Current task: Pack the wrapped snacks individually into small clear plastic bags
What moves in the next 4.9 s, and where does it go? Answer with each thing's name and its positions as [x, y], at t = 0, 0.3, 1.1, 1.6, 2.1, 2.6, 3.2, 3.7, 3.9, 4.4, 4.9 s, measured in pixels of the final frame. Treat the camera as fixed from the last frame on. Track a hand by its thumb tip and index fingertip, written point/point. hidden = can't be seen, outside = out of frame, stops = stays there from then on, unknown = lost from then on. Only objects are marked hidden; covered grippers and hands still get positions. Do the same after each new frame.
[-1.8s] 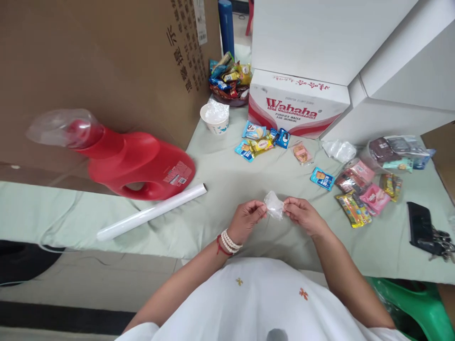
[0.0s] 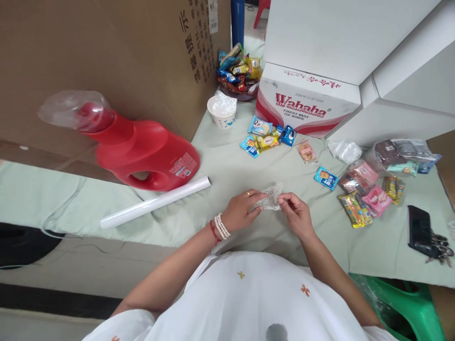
small clear plastic bag: [270, 198] [272, 196] [268, 192] [276, 197] [280, 197] [273, 188] [273, 190] [272, 188] [276, 195] [261, 182] [245, 177]
left hand: [262, 207]/[269, 201] [263, 204]/[260, 209] [261, 193]/[259, 201] [265, 197]/[262, 202] [250, 189]/[245, 193] [263, 203]/[256, 207] [244, 185]/[249, 188] [261, 193]/[254, 198] [262, 195]/[255, 200] [248, 184]/[239, 190] [237, 178]/[229, 184]
right hand: [280, 199]/[278, 202] [285, 196]/[284, 198] [286, 201]/[284, 204] [291, 200]/[289, 201] [325, 191]/[313, 191] [301, 190]/[290, 194] [288, 193]/[286, 199] [296, 190]/[292, 195] [283, 197]/[280, 192] [274, 209]/[279, 211] [286, 203]/[286, 207]

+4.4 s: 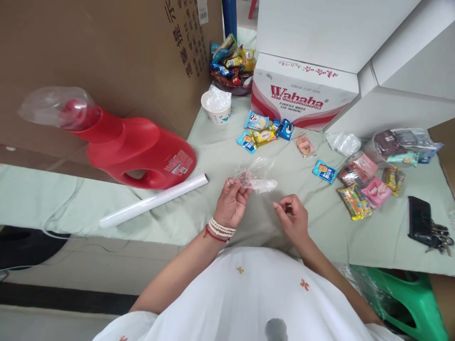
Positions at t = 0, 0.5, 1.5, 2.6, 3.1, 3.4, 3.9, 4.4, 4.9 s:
small clear plastic bag: [257, 177] [236, 173] [277, 182] [270, 192] [278, 183] [279, 186] [274, 194] [283, 199] [273, 195]
left hand: [244, 179]/[236, 186] [232, 174]/[225, 181] [261, 187]/[255, 191] [254, 181]/[253, 192] [240, 199]/[243, 183] [251, 214]/[260, 187] [245, 220]/[251, 184] [249, 192]/[254, 180] [254, 203]/[254, 183]
right hand: [271, 204]/[276, 206] [283, 197]/[283, 201] [280, 185]/[278, 186] [289, 192]/[289, 195] [300, 184]/[302, 182] [297, 186]/[290, 170] [317, 219]/[311, 222] [269, 209]/[260, 199] [307, 189]/[305, 181]

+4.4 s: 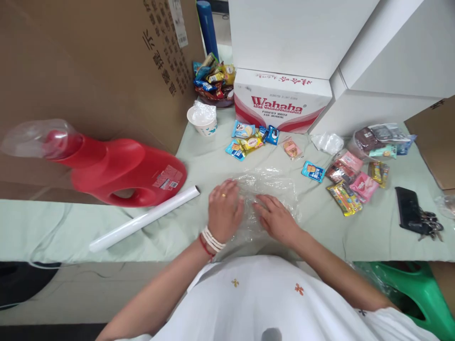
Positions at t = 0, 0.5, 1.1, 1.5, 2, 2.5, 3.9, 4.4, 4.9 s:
white paper cup with blue print: [203, 120] [203, 120] [200, 119] [204, 127] [326, 128] [318, 129] [426, 146] [419, 135] [413, 126]
bunch of crumpled plastic bags: [204, 113] [204, 113] [198, 110] [201, 115] [284, 158] [296, 148] stops
left hand: [240, 199]/[245, 187] [248, 210]/[246, 190] [248, 209]/[245, 190] [247, 209]/[246, 190] [245, 206]/[247, 190] [245, 206]/[247, 190] [245, 206]/[246, 189] [242, 212]/[243, 192] [243, 211]/[243, 192]
right hand: [262, 214]/[252, 205] [297, 190]/[295, 183] [207, 126]/[204, 128] [217, 129]/[215, 131] [328, 132]/[327, 133] [319, 141]/[324, 143] [427, 162]/[443, 168] unknown

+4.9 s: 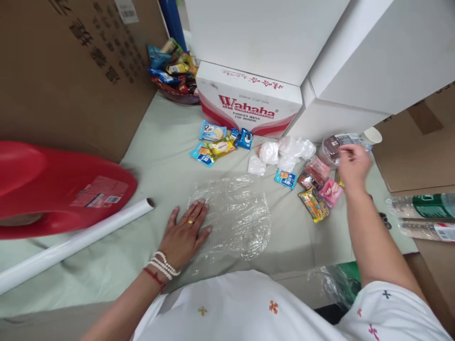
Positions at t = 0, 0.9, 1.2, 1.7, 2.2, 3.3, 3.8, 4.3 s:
translucent pink plastic bowl: [178, 89] [178, 89] [178, 89] [171, 100] [164, 153] [258, 112] [380, 228] [360, 234]
heap of assorted wrapped snacks: [174, 69] [174, 69] [174, 69] [167, 82] [166, 139] [226, 151] stops
dark brown wrapped snack: hidden hidden hidden hidden [204, 150] [235, 187] stops
left hand: [208, 227]/[209, 205] [207, 228]/[208, 207] [206, 228]/[208, 207] [207, 228]/[208, 207] [206, 228]/[208, 208] [211, 238]/[208, 210] [202, 249]/[202, 217] [205, 246]/[204, 215]
right hand: [326, 151]/[320, 150] [280, 136]/[285, 124] [186, 116]/[186, 106] [178, 119]/[176, 115] [182, 174]/[184, 175] [276, 151]/[283, 153] [375, 271]/[387, 271] [350, 257]/[363, 246]

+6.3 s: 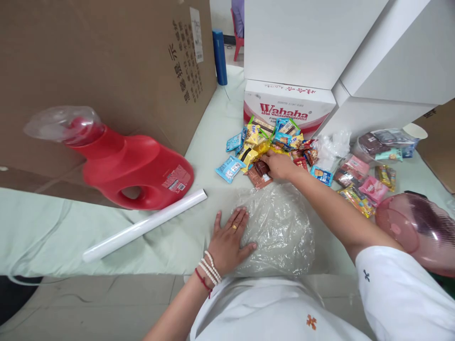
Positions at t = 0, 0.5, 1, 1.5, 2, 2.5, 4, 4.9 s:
small clear plastic bag: [277, 230] [277, 230] [277, 230] [267, 229] [265, 216] [256, 215] [259, 214] [291, 212]
dark brown wrapped snack: [263, 168] [266, 168] [262, 226] [265, 224] [265, 224] [253, 217] [260, 215] [292, 212]
left hand: [255, 244]/[250, 214] [254, 243]/[251, 215] [249, 244]/[244, 213] [224, 266]/[244, 246] [238, 213]/[228, 204] [239, 209]/[238, 208] [254, 209]/[249, 196] [289, 220]/[288, 214]
right hand: [268, 171]/[261, 161] [270, 178]/[269, 164] [274, 241]/[266, 220] [295, 246]/[291, 249] [273, 197]/[272, 192] [264, 222]/[254, 223] [271, 218]/[262, 214] [299, 223]/[297, 204]

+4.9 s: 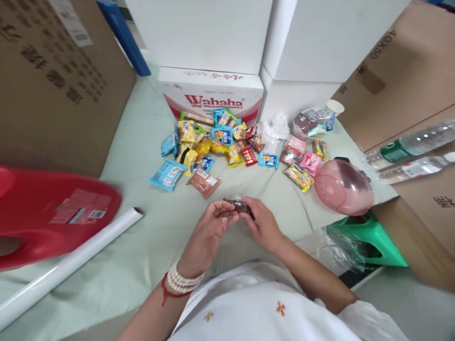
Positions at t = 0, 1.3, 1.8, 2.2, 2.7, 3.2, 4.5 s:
small clear plastic bag: [239, 205] [331, 186] [331, 186] [331, 186] [331, 186] [331, 186] hidden
dark brown wrapped snack: [239, 205] [331, 186] [331, 186] [331, 186] [331, 186] [331, 186] hidden
clear bundle of brown and teal snack packets: [313, 121] [320, 119] [336, 113] [331, 104] stops
light pink wrapped snack: [296, 145] [296, 145] [296, 145] [296, 145] [294, 146] [304, 133] hidden
left hand: [225, 216]/[228, 209] [201, 240]/[200, 240] unknown
right hand: [244, 213]/[240, 196] [318, 138]/[317, 140] [334, 126]/[334, 127] [324, 117]/[326, 120] [292, 157]/[294, 148] [301, 134]/[304, 136] [287, 161]/[288, 158]

